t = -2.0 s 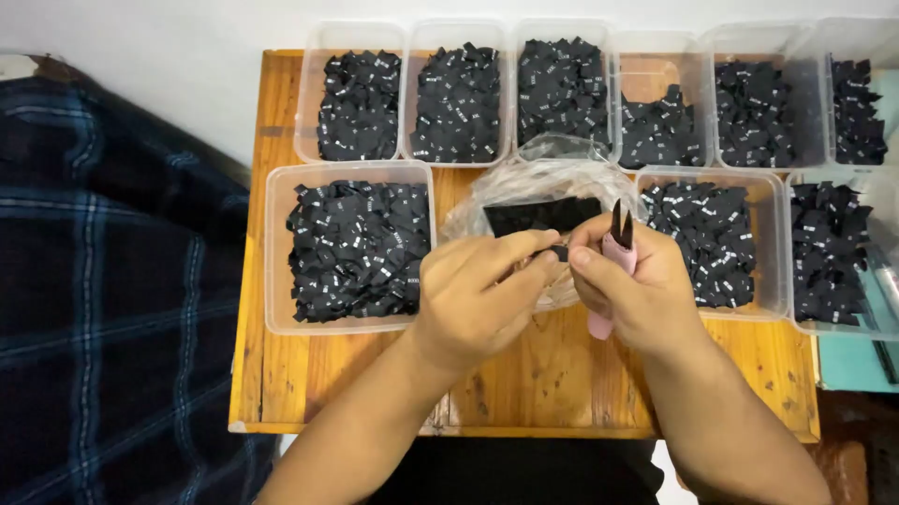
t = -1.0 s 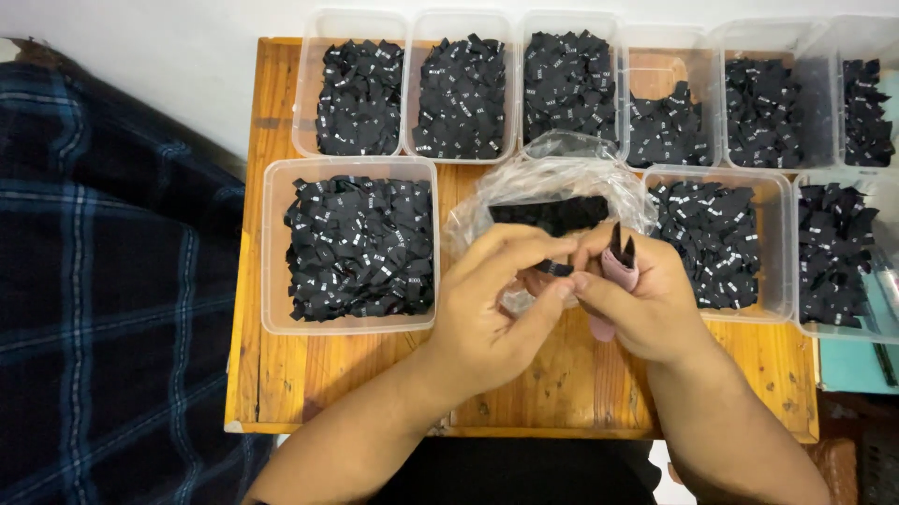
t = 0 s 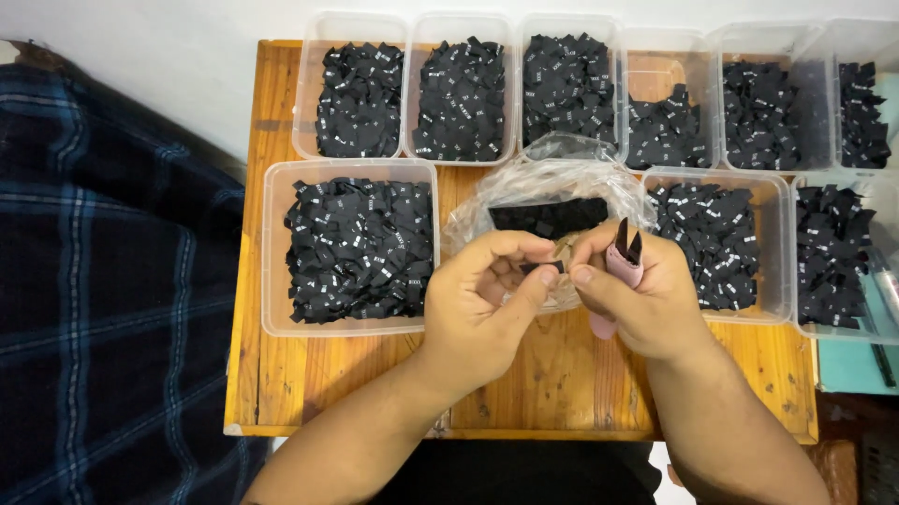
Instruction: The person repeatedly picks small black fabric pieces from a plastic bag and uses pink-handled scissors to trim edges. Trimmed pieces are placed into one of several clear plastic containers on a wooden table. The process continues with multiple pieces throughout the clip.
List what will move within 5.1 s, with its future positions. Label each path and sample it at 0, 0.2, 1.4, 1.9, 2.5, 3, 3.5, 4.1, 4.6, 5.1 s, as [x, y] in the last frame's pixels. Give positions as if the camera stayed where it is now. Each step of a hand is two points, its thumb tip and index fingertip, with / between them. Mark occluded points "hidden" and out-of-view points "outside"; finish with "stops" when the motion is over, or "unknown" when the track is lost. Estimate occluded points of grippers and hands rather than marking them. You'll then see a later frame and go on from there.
pink-handled thread snips: [624, 269] [623, 268] [615, 258] [586, 268] [574, 278] [571, 277] stops
small black fabric label: [545, 267] [547, 266] [540, 251] [528, 249] stops
left hand: [549, 267]/[548, 247] [553, 267]/[556, 247] [542, 257]/[541, 229] [528, 255]/[507, 210] [528, 259]/[496, 209] stops
right hand: [569, 271]/[566, 264] [570, 271]/[568, 264] [610, 262]/[577, 261] [578, 268]/[557, 275] [562, 276]/[549, 282] [558, 277]/[550, 284] [558, 278]/[547, 285] [558, 278]/[548, 287] [557, 276]/[549, 288] [556, 275]/[547, 300]

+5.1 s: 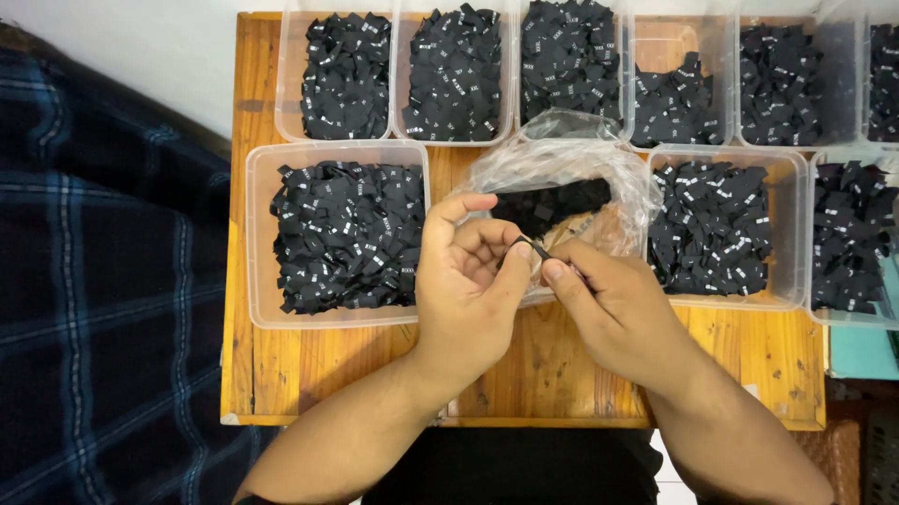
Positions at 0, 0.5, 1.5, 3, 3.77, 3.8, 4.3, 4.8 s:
pink-handled thread snips: [563, 265] [561, 252] [611, 267] [620, 279] [629, 266] stops
small black fabric label: [520, 241] [527, 239] [532, 254] [559, 263] [564, 265] [564, 265] [567, 268] [569, 271]
left hand: [522, 248]/[490, 200] [526, 246]/[502, 206] [534, 255]/[533, 236] [549, 265]/[554, 257] [567, 270]/[557, 256] [568, 270]/[558, 257] [565, 273]/[562, 264] [573, 275]/[569, 263]
right hand: [555, 263]/[545, 289] [566, 256]/[544, 279] [566, 275]/[557, 254] [556, 264]/[557, 256] [580, 276]/[577, 262] [579, 275]/[577, 263] [578, 277]/[578, 269] [577, 272]/[576, 271]

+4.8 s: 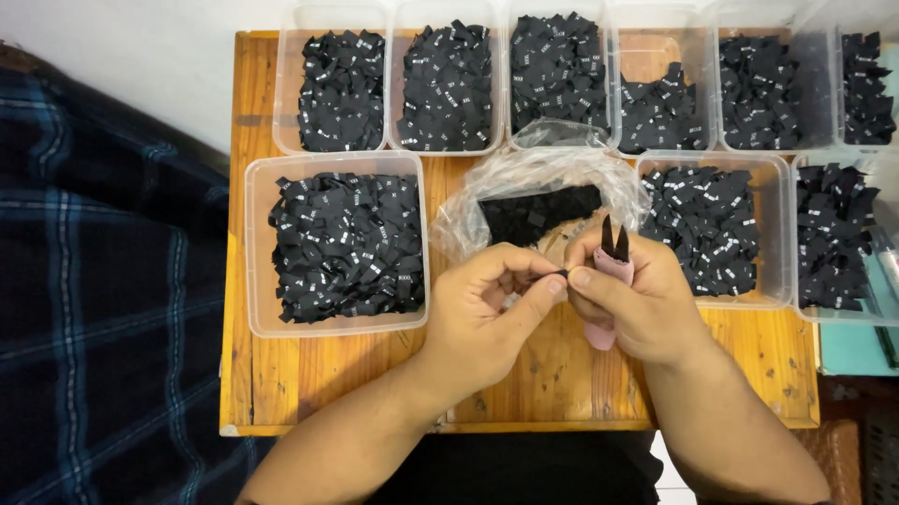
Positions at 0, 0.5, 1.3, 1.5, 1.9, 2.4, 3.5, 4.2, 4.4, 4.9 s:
pink-handled thread snips: [612, 268] [614, 265] [610, 274] [606, 263] [568, 268] [556, 262] [553, 265] stops
small black fabric label: [560, 274] [549, 265] [553, 270] [535, 256] [524, 241] [525, 246] [528, 250] stops
left hand: [564, 277]/[559, 266] [544, 265]/[546, 257] [552, 273]/[551, 260] [539, 264]/[542, 248] [519, 249]/[523, 238] [520, 252]/[526, 243] [525, 256]/[526, 244] stops
right hand: [569, 275]/[567, 275] [574, 271]/[565, 261] [566, 276]/[564, 267] [582, 264]/[561, 261] [563, 269]/[542, 271] [554, 271]/[543, 271] [551, 274]/[542, 272] [554, 275]/[541, 277] stops

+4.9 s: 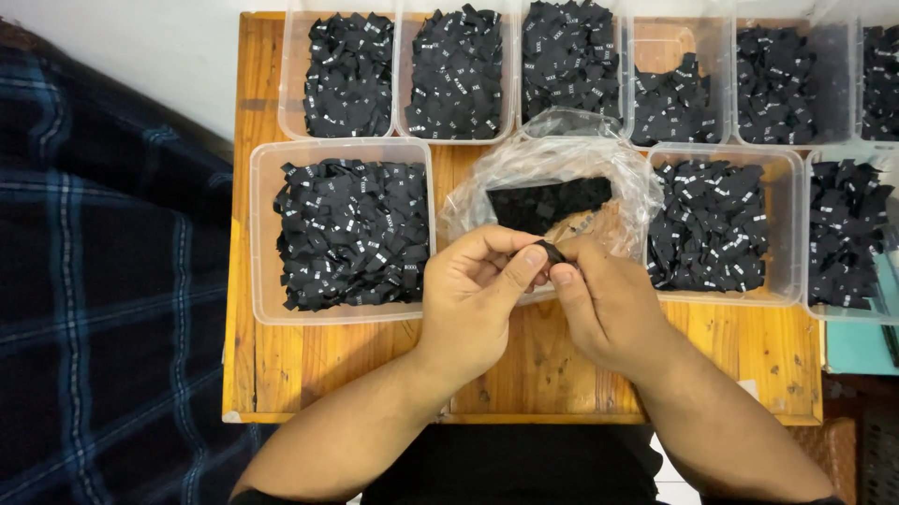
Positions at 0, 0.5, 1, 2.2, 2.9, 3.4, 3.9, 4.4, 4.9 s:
left hand: [541, 248]/[544, 239] [541, 248]/[542, 241] [544, 249]/[545, 242] [544, 255]/[547, 250] [542, 254]/[547, 249] [543, 257]/[546, 252] [547, 263]/[548, 254] [547, 264]/[551, 258] [546, 265]/[550, 262]

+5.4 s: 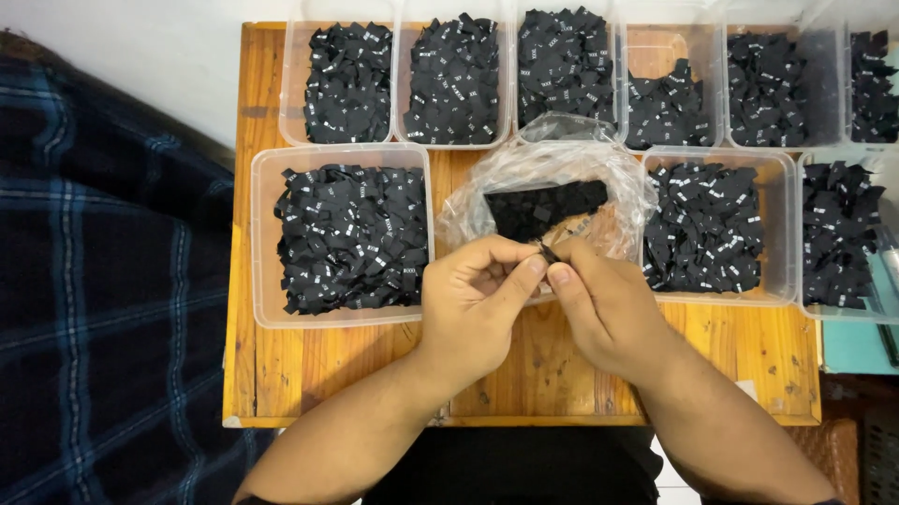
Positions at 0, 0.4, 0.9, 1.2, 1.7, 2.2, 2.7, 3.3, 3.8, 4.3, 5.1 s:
pink-handled thread snips: [552, 258] [549, 257] [547, 253] [565, 246] [572, 253] [557, 261] [556, 266] [555, 265] [552, 265] [554, 263] [571, 251]
small black fabric label: [541, 252] [538, 251] [539, 247] [541, 251] [535, 238] [526, 237] [529, 248] [528, 248] [526, 246] [527, 243] [526, 234]
left hand: [537, 257]/[542, 255] [537, 256]/[543, 252] [537, 251]/[541, 249] [536, 256]/[543, 251] [526, 242]/[533, 233] [514, 241]/[522, 237] [524, 245]/[531, 248] [524, 248]/[530, 250] [522, 249]/[528, 251] [522, 246]/[528, 246] [513, 247]/[528, 226]
right hand: [558, 268]/[545, 281] [558, 267]/[547, 287] [558, 257]/[548, 288] [585, 247]/[556, 275] [567, 261]/[549, 238] [558, 277]/[541, 270] [557, 280]/[544, 279] [556, 276]/[545, 276] [555, 275]/[547, 281] [555, 274]/[550, 287] [584, 255]/[560, 281]

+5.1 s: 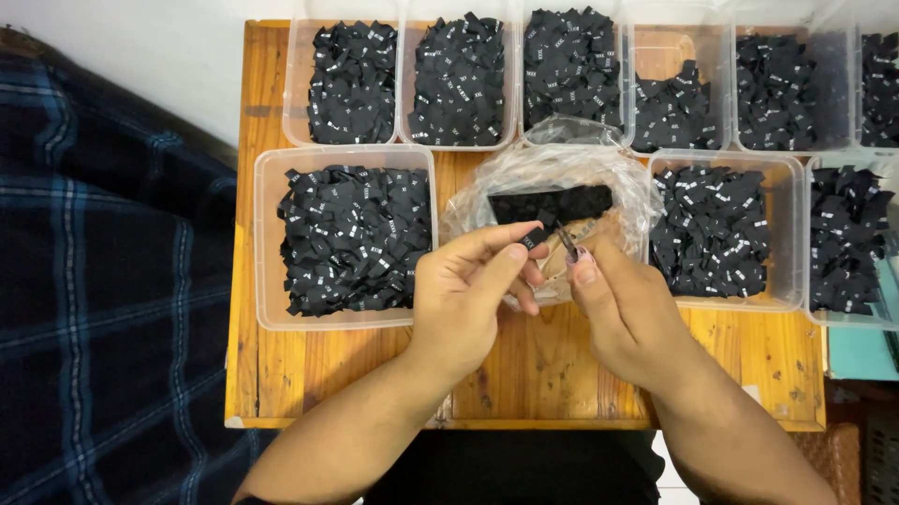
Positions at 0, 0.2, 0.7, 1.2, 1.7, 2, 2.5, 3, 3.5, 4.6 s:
pink-handled thread snips: [577, 255] [568, 269] [575, 275] stops
small black fabric label: [532, 238] [538, 247] [543, 254] stops
left hand: [519, 251]/[535, 230] [530, 253]/[537, 241] [539, 258]/[544, 243] [530, 256]/[537, 251] stops
right hand: [590, 260]/[566, 286] [577, 278]/[557, 286] [574, 287]/[564, 280] stops

